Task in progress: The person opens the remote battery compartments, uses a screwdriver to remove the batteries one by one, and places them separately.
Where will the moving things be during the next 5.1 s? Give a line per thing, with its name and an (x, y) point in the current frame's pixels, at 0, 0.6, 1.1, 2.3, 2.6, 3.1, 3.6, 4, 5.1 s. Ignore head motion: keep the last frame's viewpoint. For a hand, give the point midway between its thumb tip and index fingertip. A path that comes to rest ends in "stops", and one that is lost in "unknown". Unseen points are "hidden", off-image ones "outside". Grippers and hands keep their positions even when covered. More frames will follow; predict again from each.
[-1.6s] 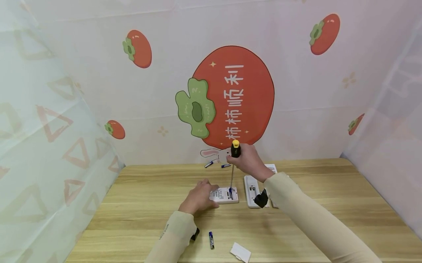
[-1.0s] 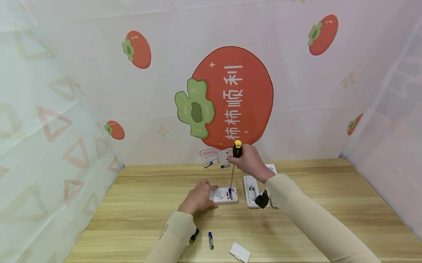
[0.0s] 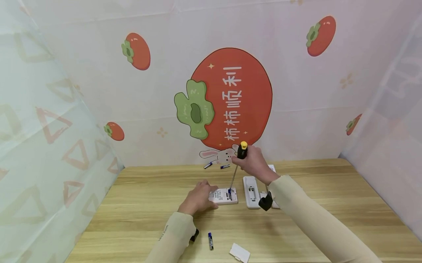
right hand: (231, 159) (229, 163) (231, 165) (229, 167) (228, 163) (228, 159) (230, 160) (232, 160) (232, 163)

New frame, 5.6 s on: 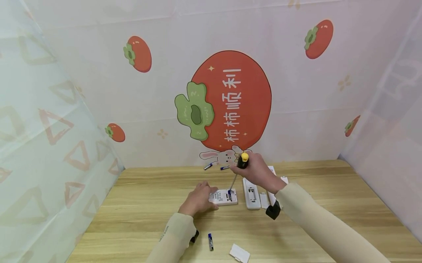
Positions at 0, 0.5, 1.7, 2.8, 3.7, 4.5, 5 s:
black and yellow screwdriver: (239, 169) (240, 165) (244, 162) (249, 161) (275, 166) (298, 175) (309, 176)
small blue battery: (229, 193) (229, 193) (223, 171) stops
right hand: (232, 168) (232, 164) (238, 160) (240, 158) (263, 158) (285, 166) (296, 169)

